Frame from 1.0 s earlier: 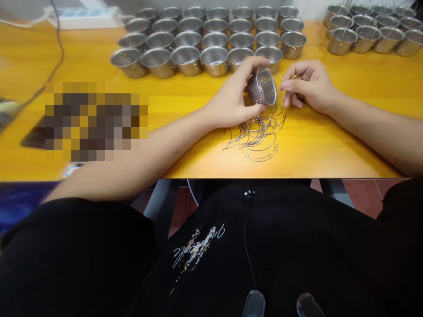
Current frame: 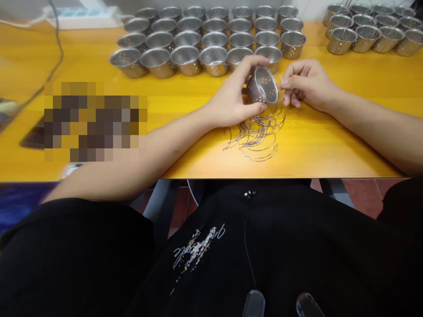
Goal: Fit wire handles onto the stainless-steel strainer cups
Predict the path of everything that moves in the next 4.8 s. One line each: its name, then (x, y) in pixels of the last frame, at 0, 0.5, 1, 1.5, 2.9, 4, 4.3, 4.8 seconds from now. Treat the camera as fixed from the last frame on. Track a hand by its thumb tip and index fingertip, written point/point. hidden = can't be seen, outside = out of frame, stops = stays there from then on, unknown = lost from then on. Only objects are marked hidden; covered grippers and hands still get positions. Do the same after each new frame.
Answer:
perforated steel strainer cup: (263, 86) (263, 87) (264, 89) (263, 91) (267, 95) (263, 83) (262, 81) (261, 80)
curved wire handle: (282, 85) (283, 86) (283, 86) (277, 95) (282, 96) (273, 90) (273, 89) (273, 85)
left hand: (261, 111)/(273, 60) (260, 111)/(273, 61) (260, 114)/(277, 61) (266, 121)/(276, 69) (275, 116)/(283, 75) (268, 110)/(265, 57) (269, 108)/(263, 61) (269, 112)/(260, 63)
right hand: (272, 84)/(284, 88) (274, 85)/(283, 89) (276, 84)/(283, 88) (274, 106)/(275, 97) (274, 109)/(278, 107) (267, 93)/(279, 88) (265, 91)/(279, 86) (264, 89)/(277, 88)

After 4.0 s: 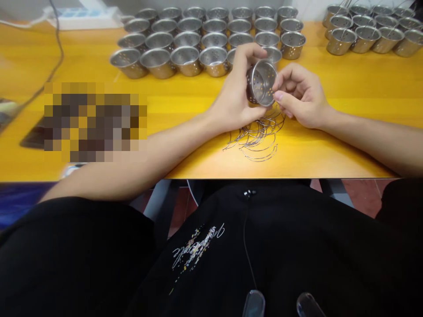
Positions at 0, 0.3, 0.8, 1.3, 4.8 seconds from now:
left hand: (268, 110)/(264, 57) (269, 108)/(263, 61) (269, 113)/(260, 63) (264, 108)/(267, 67) (264, 115)/(278, 77)

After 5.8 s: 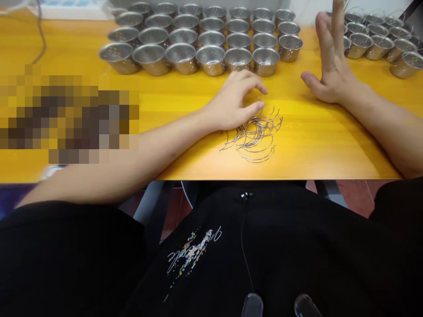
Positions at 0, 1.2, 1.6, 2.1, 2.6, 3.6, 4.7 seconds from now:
perforated steel strainer cup: (266, 62) (271, 64) (267, 72) (269, 70) (279, 82) (255, 76) (261, 76)
left hand: (263, 112)/(268, 96) (259, 115)/(270, 78) (259, 105)/(264, 50) (256, 103)/(257, 61) (257, 100)/(258, 63) (254, 104)/(255, 54) (247, 106)/(260, 48)

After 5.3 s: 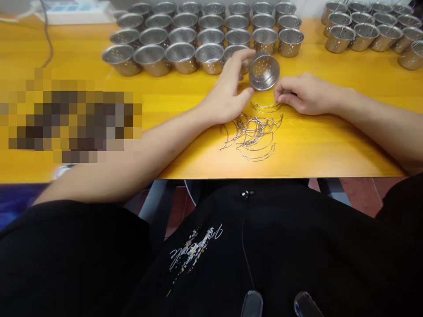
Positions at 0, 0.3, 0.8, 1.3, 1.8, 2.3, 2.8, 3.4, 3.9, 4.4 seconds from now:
perforated steel strainer cup: (264, 72) (266, 72) (271, 70) (277, 69) (262, 72) (259, 73) (259, 71) (261, 70) (263, 73) (262, 75)
curved wire handle: (272, 102) (284, 81) (298, 67) (299, 60) (304, 61) (293, 81) (291, 80) (280, 76) (280, 71) (280, 71)
left hand: (250, 99)/(262, 52) (258, 95)/(259, 59) (265, 111)/(261, 115) (267, 95)/(258, 88) (254, 98)/(266, 52) (255, 93)/(256, 56) (269, 102)/(273, 86) (271, 99)/(266, 103) (268, 89)/(265, 57) (253, 94)/(262, 56)
right hand: (271, 105)/(275, 101) (283, 70)/(294, 73) (298, 37)/(303, 58) (303, 26)/(309, 47) (261, 71)/(277, 78) (290, 50)/(298, 65) (297, 36)/(298, 59) (286, 51)/(289, 65) (273, 80)/(274, 78) (273, 79)/(282, 80)

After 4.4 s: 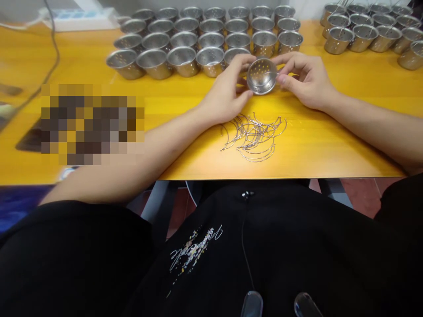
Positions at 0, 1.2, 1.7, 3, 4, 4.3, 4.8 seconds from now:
perforated steel strainer cup: (262, 77) (257, 85) (258, 85) (262, 90) (265, 94) stops
curved wire handle: (279, 73) (281, 81) (280, 72) (277, 91) (279, 89) (279, 90) (283, 80)
left hand: (253, 96)/(261, 58) (259, 103)/(262, 68) (258, 104)/(266, 68) (261, 114)/(270, 80) (261, 120)/(276, 80) (261, 120)/(277, 79) (263, 116)/(273, 78)
right hand: (272, 81)/(282, 82) (280, 76)/(281, 74) (270, 82)/(277, 80) (274, 93)/(280, 107) (271, 91)/(291, 106) (270, 92)/(292, 107) (279, 73)/(291, 98)

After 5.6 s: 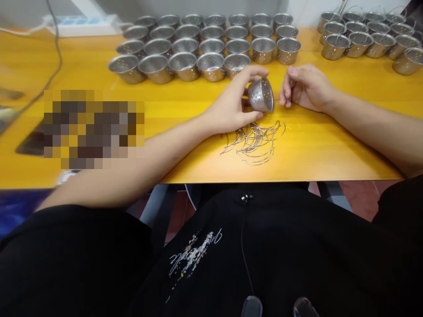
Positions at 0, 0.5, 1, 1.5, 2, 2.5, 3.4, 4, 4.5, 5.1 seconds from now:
curved wire handle: (286, 81) (285, 83) (280, 87) (280, 91) (281, 86) (280, 87) (281, 88) (279, 90) stops
left hand: (258, 123)/(267, 78) (264, 121)/(269, 80) (265, 119)/(269, 77) (262, 119)/(268, 77) (267, 122)/(268, 79) (266, 120)/(271, 81) (263, 125)/(268, 81) (263, 121)/(264, 78) (258, 119)/(265, 79) (258, 119)/(267, 79)
right hand: (281, 70)/(289, 95) (282, 75)/(286, 104) (279, 79)/(287, 105) (284, 75)/(292, 105) (282, 73)/(292, 104) (281, 74)/(290, 100) (280, 78)/(290, 105) (278, 80)/(289, 106) (277, 85)/(287, 107) (276, 84)/(284, 107)

